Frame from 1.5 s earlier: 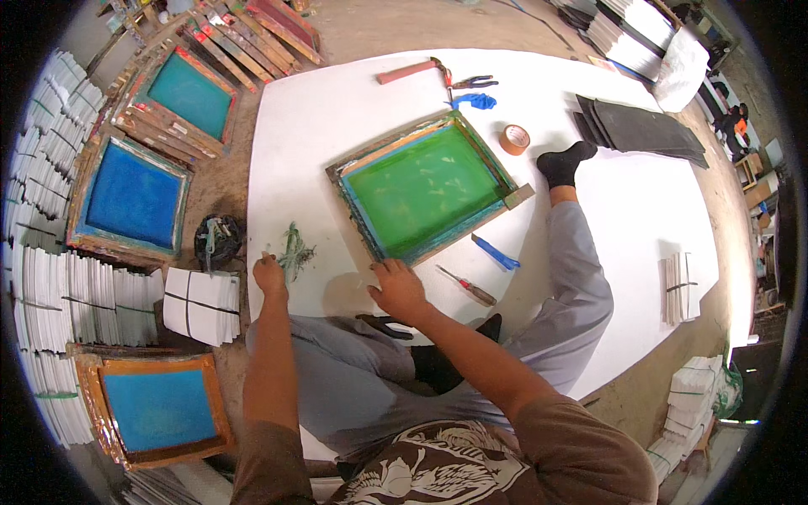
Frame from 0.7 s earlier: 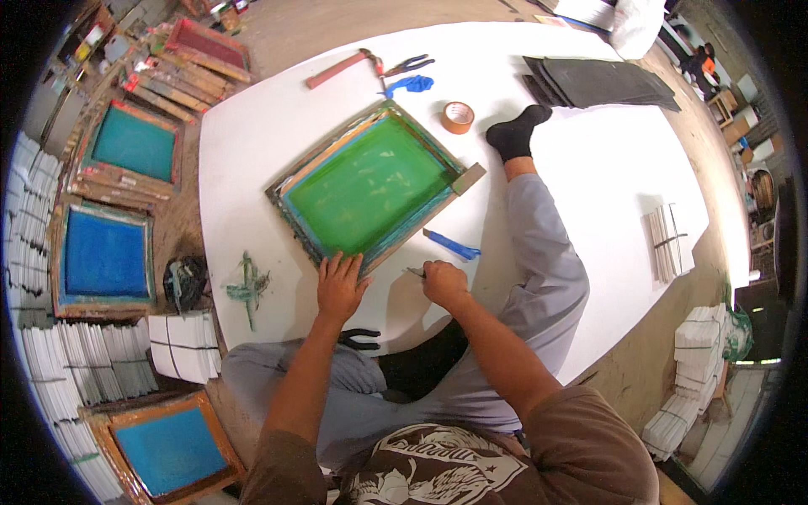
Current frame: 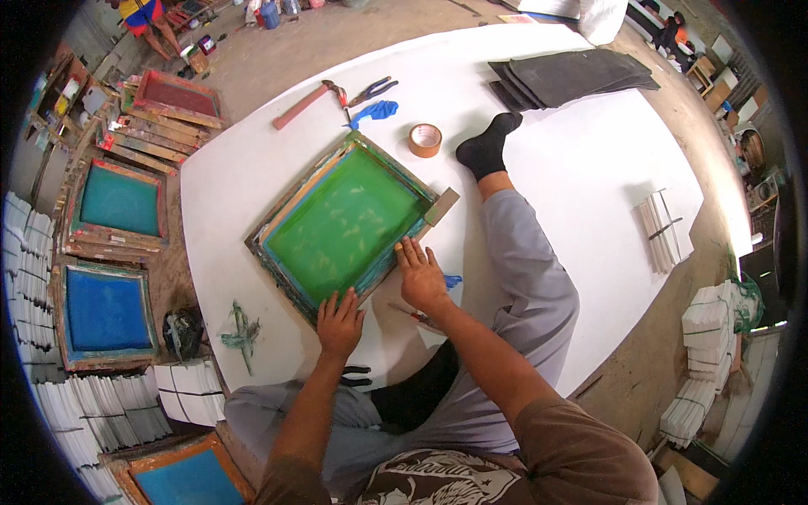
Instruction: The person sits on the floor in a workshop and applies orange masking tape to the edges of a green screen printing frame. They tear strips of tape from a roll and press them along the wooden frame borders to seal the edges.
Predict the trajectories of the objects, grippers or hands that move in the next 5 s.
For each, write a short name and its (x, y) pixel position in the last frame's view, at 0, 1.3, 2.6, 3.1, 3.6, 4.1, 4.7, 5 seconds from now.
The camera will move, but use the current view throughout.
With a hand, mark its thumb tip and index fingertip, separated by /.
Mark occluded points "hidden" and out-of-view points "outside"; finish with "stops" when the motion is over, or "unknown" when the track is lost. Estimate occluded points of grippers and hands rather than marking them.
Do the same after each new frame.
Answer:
blue utility knife: (452, 280) (439, 255) (450, 266) stops
left hand: (361, 311)/(355, 296) (355, 326)/(341, 315) (368, 339)/(343, 312) (360, 335)/(339, 314) (359, 330)/(330, 305) (358, 334)/(338, 314) (355, 328)/(340, 308) (306, 331)/(290, 325)
right hand: (409, 276)/(401, 245) (423, 276)/(438, 252) (404, 287)/(412, 254) (374, 326)/(370, 307) (399, 292)/(402, 265) (401, 291)/(388, 269) (372, 324)/(370, 294) (362, 316)/(356, 287)

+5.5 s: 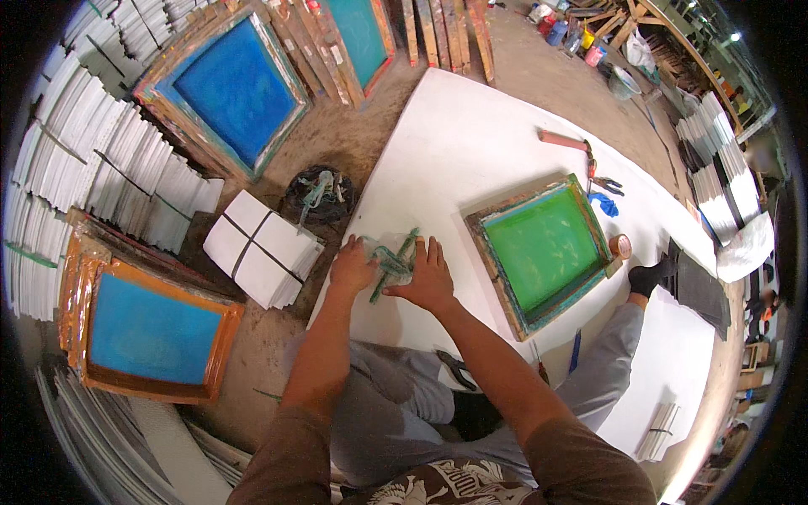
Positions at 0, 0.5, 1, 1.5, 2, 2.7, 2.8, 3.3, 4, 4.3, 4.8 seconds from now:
bunch of green tape scraps: (393, 263) (394, 257) (399, 261) (400, 258) (404, 264) (401, 263) (403, 264) (433, 243) (312, 185) hidden hidden
black plastic trash bag: (318, 198) (318, 198) (318, 198) (318, 198) (318, 198) (318, 198) (318, 198) (318, 198) (325, 205) (335, 200) (324, 202)
left hand: (375, 262)/(357, 237) (393, 277)/(386, 258) (396, 270)/(389, 266) (400, 263)/(396, 246) (398, 267)/(396, 260) (388, 248)/(383, 247) (352, 221)/(352, 227) (342, 213)/(333, 213) (339, 228)/(328, 234) (337, 224)/(326, 231) (316, 225)/(313, 232)
right hand: (386, 290)/(424, 237) (394, 276)/(404, 242) (405, 275)/(407, 253) (402, 275)/(411, 254) (389, 288)/(423, 253) (411, 272)/(412, 264) (414, 271)/(416, 266) (422, 245)/(429, 257) (311, 192)/(318, 195) (342, 223)/(341, 216) (324, 219)/(330, 216)

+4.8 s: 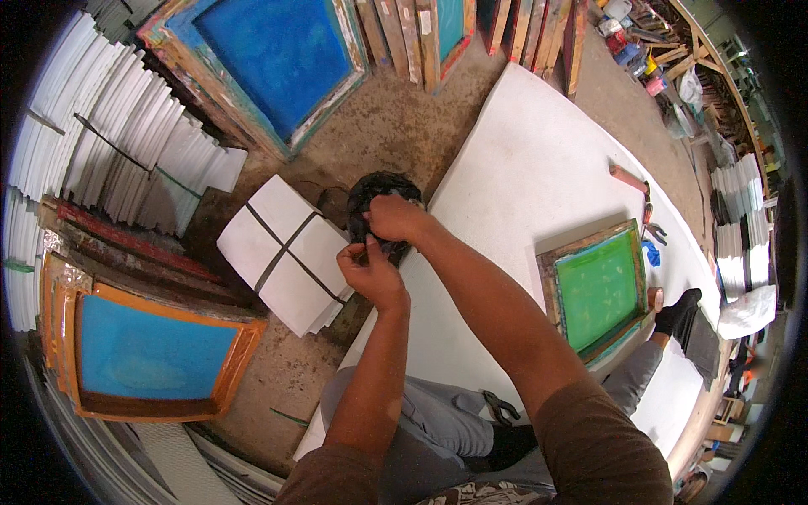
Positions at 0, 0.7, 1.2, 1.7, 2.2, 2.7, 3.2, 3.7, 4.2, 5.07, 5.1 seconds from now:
small pile of staples and debris: (473, 299) (473, 299) (473, 299) (473, 299) (473, 299) (473, 299) (465, 299) (457, 300) (481, 300) stops
left hand: (370, 237)/(364, 245) (367, 236)/(360, 245) (364, 238)/(359, 247) (365, 240)/(360, 245) (359, 236)/(352, 241) (452, 265)/(449, 254) (438, 291)/(443, 269) (446, 288)/(443, 265) (447, 289)/(445, 265) (454, 289)/(449, 265) (454, 289)/(448, 265)
right hand: (375, 225)/(381, 220) (422, 213)/(433, 205) (413, 212)/(423, 202) (370, 217)/(368, 212) (382, 213)/(380, 196) (468, 323)/(506, 304) (453, 301)/(471, 272) (452, 315)/(461, 290) (467, 346)/(479, 320) (476, 315)/(495, 297) (476, 313)/(496, 297)

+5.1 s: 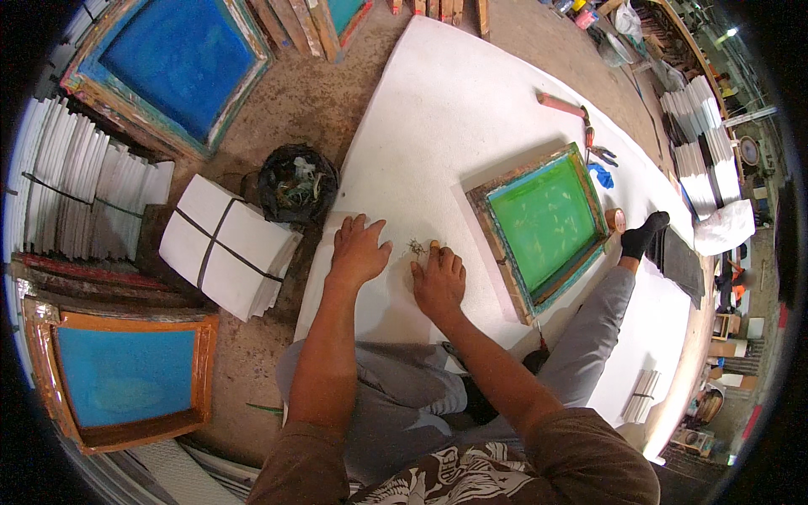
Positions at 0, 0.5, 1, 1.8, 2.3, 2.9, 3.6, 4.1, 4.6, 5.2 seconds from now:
small pile of staples and debris: (415, 247) (411, 248) (409, 246) (409, 250) (412, 248) (375, 205) hidden hidden hidden hidden
left hand: (387, 244)/(379, 222) (388, 244)/(380, 220) (387, 244)/(380, 221) (386, 245)/(379, 222) (326, 189)/(316, 187) (292, 214)/(267, 209) (290, 204)/(265, 201) (383, 252)/(392, 231) (389, 269)/(403, 244) (389, 264)/(392, 237)
right hand: (419, 265)/(436, 245) (405, 277)/(407, 253) (412, 264)/(412, 242) (407, 256)/(413, 246) (416, 255)/(414, 245) (368, 203)/(373, 205) (310, 191)/(300, 176) (407, 292)/(421, 264) (411, 277)/(423, 252) (410, 272)/(418, 251)

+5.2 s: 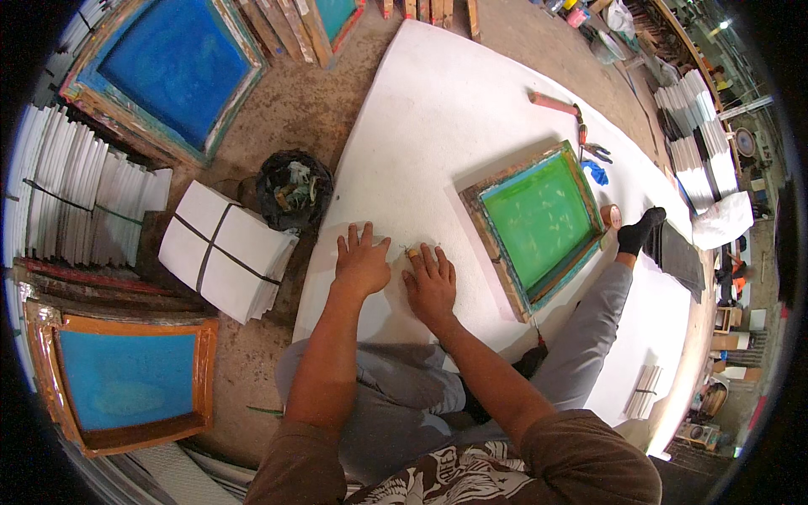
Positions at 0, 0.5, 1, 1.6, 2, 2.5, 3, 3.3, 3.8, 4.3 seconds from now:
left hand: (384, 266)/(387, 238) (384, 270)/(398, 245) (379, 267)/(386, 242) (381, 264)/(386, 242) (385, 259)/(384, 238) (309, 209)/(301, 213) (305, 204)/(297, 204) (377, 260)/(371, 232) (395, 277)/(392, 242) (387, 266)/(381, 239)
right hand: (406, 273)/(413, 252) (408, 274)/(409, 255) (412, 269)/(414, 251) (404, 252)/(407, 246) (407, 248)/(413, 241) (339, 195)/(347, 193) (320, 200)/(324, 186) (407, 267)/(421, 240) (404, 267)/(411, 245) (402, 251)/(405, 245)

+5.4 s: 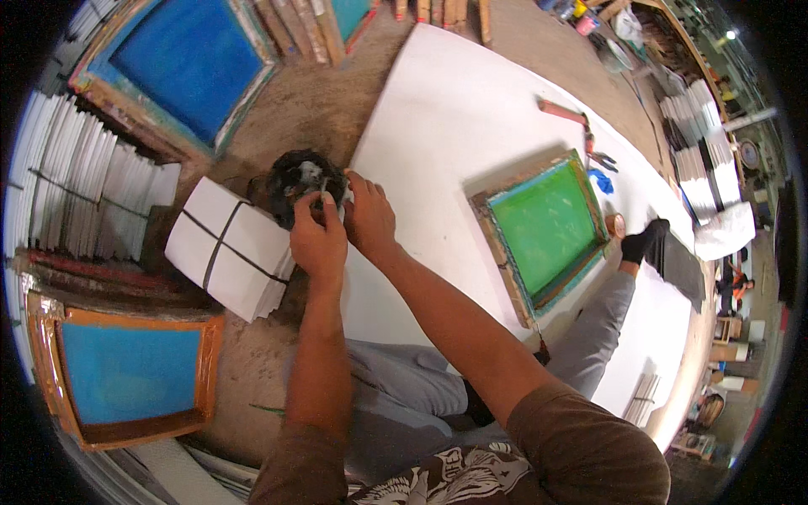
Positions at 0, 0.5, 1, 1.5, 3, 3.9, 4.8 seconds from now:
green screen printing frame: (543, 235) (543, 235) (552, 231) (528, 240) (498, 234) (517, 227) (524, 249)
black-handled pliers: hidden (457, 350) (539, 334) (555, 320) (579, 330) stops
left hand: (331, 196)/(318, 193) (424, 275)/(412, 266) (474, 283)/(489, 258) (467, 308)/(477, 285) (477, 300)/(465, 283) (474, 285)/(465, 254) (460, 264)/(425, 229)
right hand: (344, 202)/(351, 188) (441, 351)/(456, 331) (512, 332)/(520, 321) (527, 317)/(535, 316) (535, 261)/(553, 243) (533, 294)/(551, 289) (498, 320)/(513, 297)

